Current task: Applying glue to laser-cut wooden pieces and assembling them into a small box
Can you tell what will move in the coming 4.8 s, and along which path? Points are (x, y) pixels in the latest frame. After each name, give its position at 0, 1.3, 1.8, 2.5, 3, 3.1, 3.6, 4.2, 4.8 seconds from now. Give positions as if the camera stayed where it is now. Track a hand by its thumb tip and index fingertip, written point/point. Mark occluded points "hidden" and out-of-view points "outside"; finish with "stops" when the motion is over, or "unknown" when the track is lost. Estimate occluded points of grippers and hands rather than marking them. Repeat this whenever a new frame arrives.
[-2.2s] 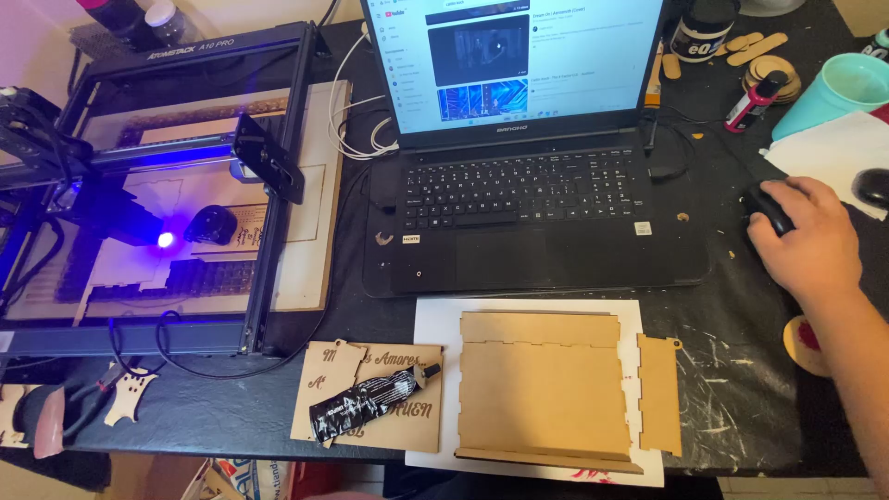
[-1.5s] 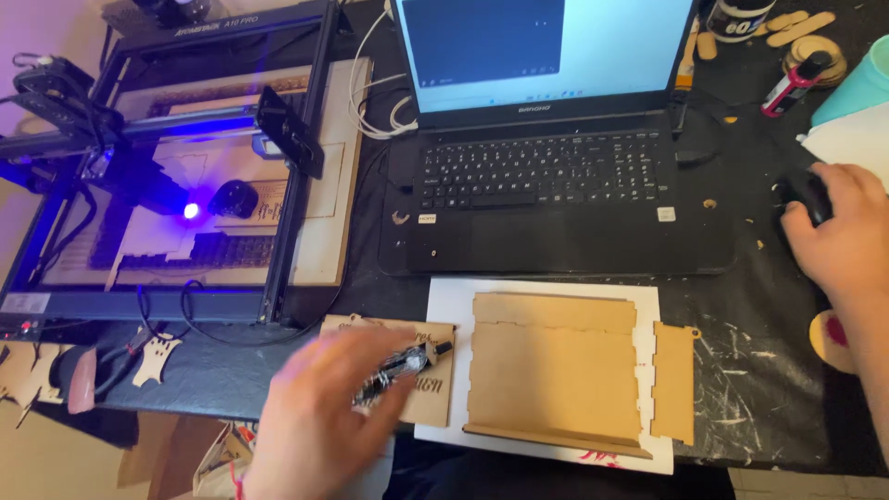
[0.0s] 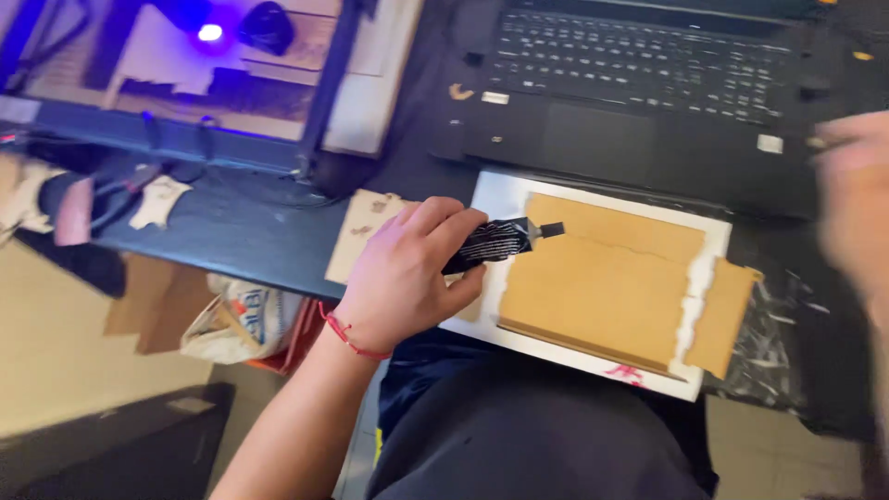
black glue tube: (479, 244) (617, 284) (564, 277) outside (859, 313) (843, 293) (809, 292) (789, 297) (782, 296)
small black glue cap: (551, 229) (788, 238) (809, 238) (836, 239) stops
left hand: (476, 272)/(485, 223) (584, 305)/(608, 284) (544, 294)/(578, 253) (759, 373)/(731, 354) (589, 208)/(590, 195) (584, 208)/(589, 195) (568, 214)/(581, 192) (567, 220)/(583, 198) (569, 219)/(583, 202)
right hand: (770, 172)/(758, 169) (798, 249)/(802, 237) (835, 258)/(847, 220) (861, 349)/(849, 289) (748, 281)/(752, 266) (732, 270)/(745, 258) (724, 270)/(741, 275) (718, 273)/(735, 282) (712, 271)/(727, 278)

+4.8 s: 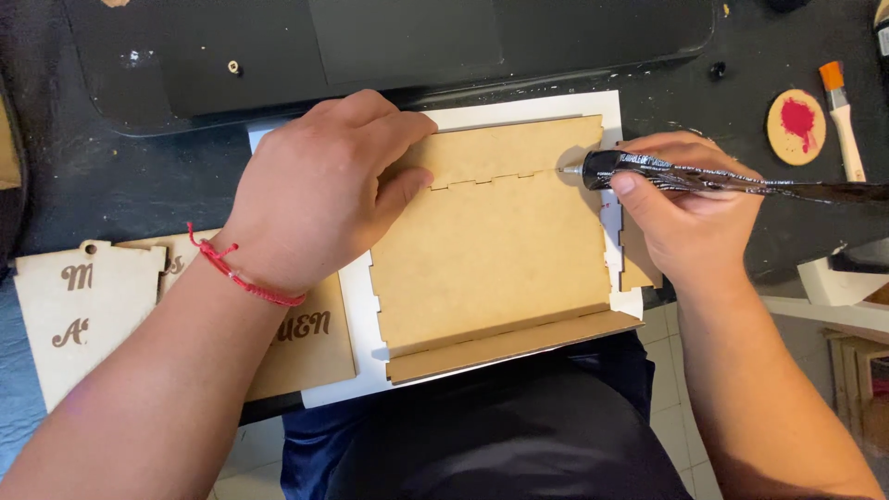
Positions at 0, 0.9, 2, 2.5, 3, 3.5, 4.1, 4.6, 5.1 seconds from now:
black glue tube: (715, 181) (729, 178) (716, 175) (757, 155) (722, 163) (710, 156) (685, 171) (679, 176) (692, 177)
right hand: (618, 171)/(638, 175) (640, 166)/(657, 168) (616, 167)/(630, 165) (673, 154)/(695, 149) (629, 163)/(644, 155) (620, 157)/(636, 145) (598, 170)/(608, 152) (591, 174)/(601, 159) (603, 171)/(615, 154)

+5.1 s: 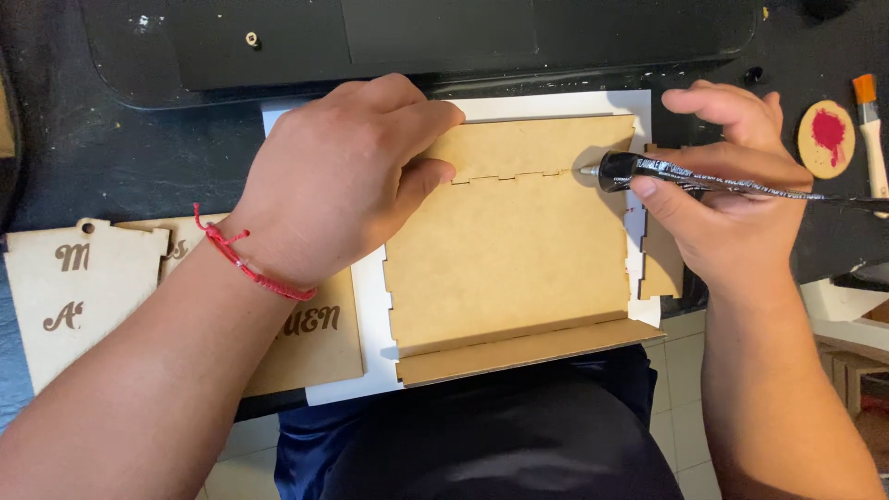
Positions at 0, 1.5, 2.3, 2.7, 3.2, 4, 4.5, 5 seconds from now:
black glue tube: (729, 186) (697, 180) (675, 166) (664, 173) (678, 177) (675, 177) (674, 174) (693, 174)
left hand: (441, 167)/(442, 134) (443, 168)/(441, 130) (418, 157)/(437, 127) (419, 157)/(438, 128) (417, 156)/(436, 129) (416, 157)/(435, 130) (416, 158)/(428, 138) (409, 160)/(429, 130)
right hand: (634, 175)/(647, 158) (603, 175)/(615, 166) (584, 169)/(591, 156) (565, 167)/(579, 161) (590, 169)/(600, 163) (591, 169)/(602, 164) (583, 172)/(603, 166) (604, 168)/(618, 153)

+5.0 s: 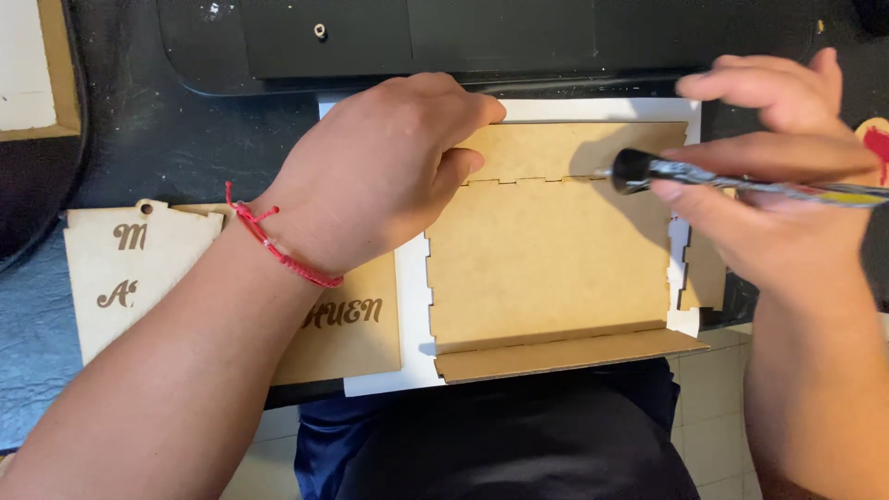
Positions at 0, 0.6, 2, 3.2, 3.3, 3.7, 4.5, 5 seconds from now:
black glue tube: (753, 185) (729, 187) (694, 183) (709, 171) (721, 161) (672, 165) (662, 178) (659, 193)
left hand: (461, 159)/(484, 130) (446, 151)/(464, 134) (450, 156)/(442, 156) (426, 145)/(431, 156) (419, 137)/(413, 148) (416, 143)/(435, 143) (417, 142)/(419, 156) (420, 144)/(424, 156)
right hand: (657, 175)/(673, 161) (631, 178)/(647, 170) (590, 176)/(605, 164) (625, 172)/(634, 152) (643, 166)/(647, 141) (570, 171)/(589, 163) (557, 177)/(573, 168) (550, 185)/(566, 172)

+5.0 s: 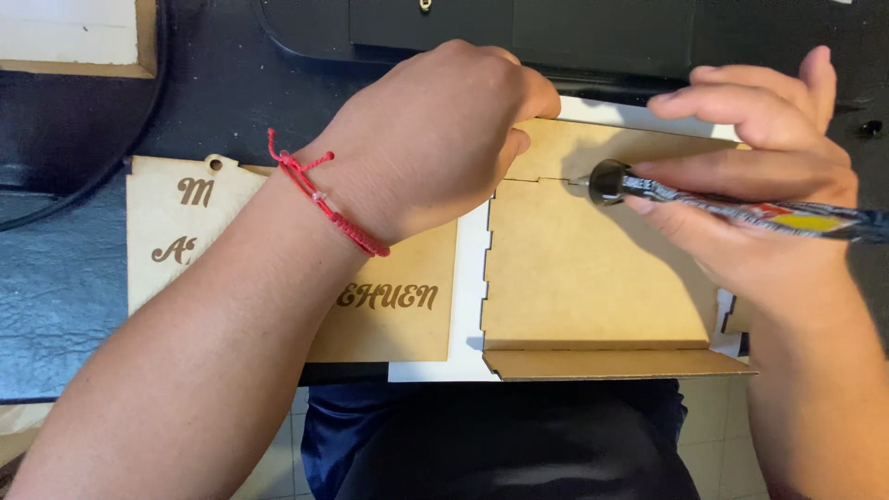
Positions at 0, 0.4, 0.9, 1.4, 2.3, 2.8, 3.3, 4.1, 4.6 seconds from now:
black glue tube: (747, 214) (744, 221) (757, 211) (709, 209) (714, 230) (696, 221) (664, 201) (673, 227) (662, 232)
left hand: (503, 136)/(504, 149) (501, 137)/(502, 149) (498, 129)/(477, 152) (495, 133)/(479, 151) (493, 132)/(488, 151) (447, 149)/(457, 149) (481, 133)/(465, 143) (469, 151)/(465, 150) (470, 147)/(476, 156)
right hand: (627, 193)/(645, 182) (626, 195)/(636, 184) (641, 199)/(650, 178) (593, 191)/(598, 176) (595, 189)/(604, 188) (580, 198)/(587, 184) (547, 182)/(554, 174) (569, 189)/(563, 186) (577, 175)/(558, 188)

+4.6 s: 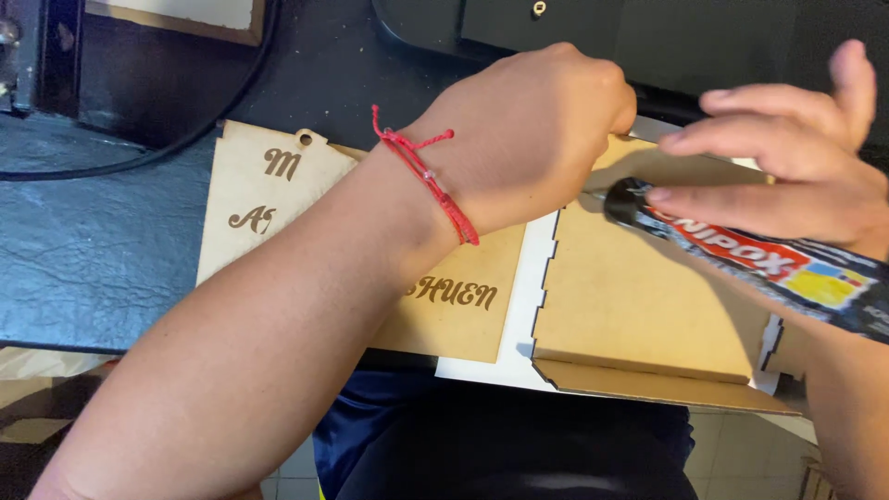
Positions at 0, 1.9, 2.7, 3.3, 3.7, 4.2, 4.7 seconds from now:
black glue tube: (750, 258) outside outside stops
long notched wooden side panel: (670, 169) (670, 169) (670, 169) (692, 175) (683, 180) (682, 187) (680, 189)
left hand: (561, 150)/(566, 160) (591, 136)/(562, 145) (652, 140)/(624, 155) (703, 154)/(679, 164) (754, 177)/(710, 194) (742, 192)/(686, 207) (732, 223)/(691, 222)
right hand: (672, 191)/(648, 202) outside outside (611, 405)/(659, 299) (617, 388)/(657, 295) (626, 380)/(648, 296) (629, 377)/(647, 293)

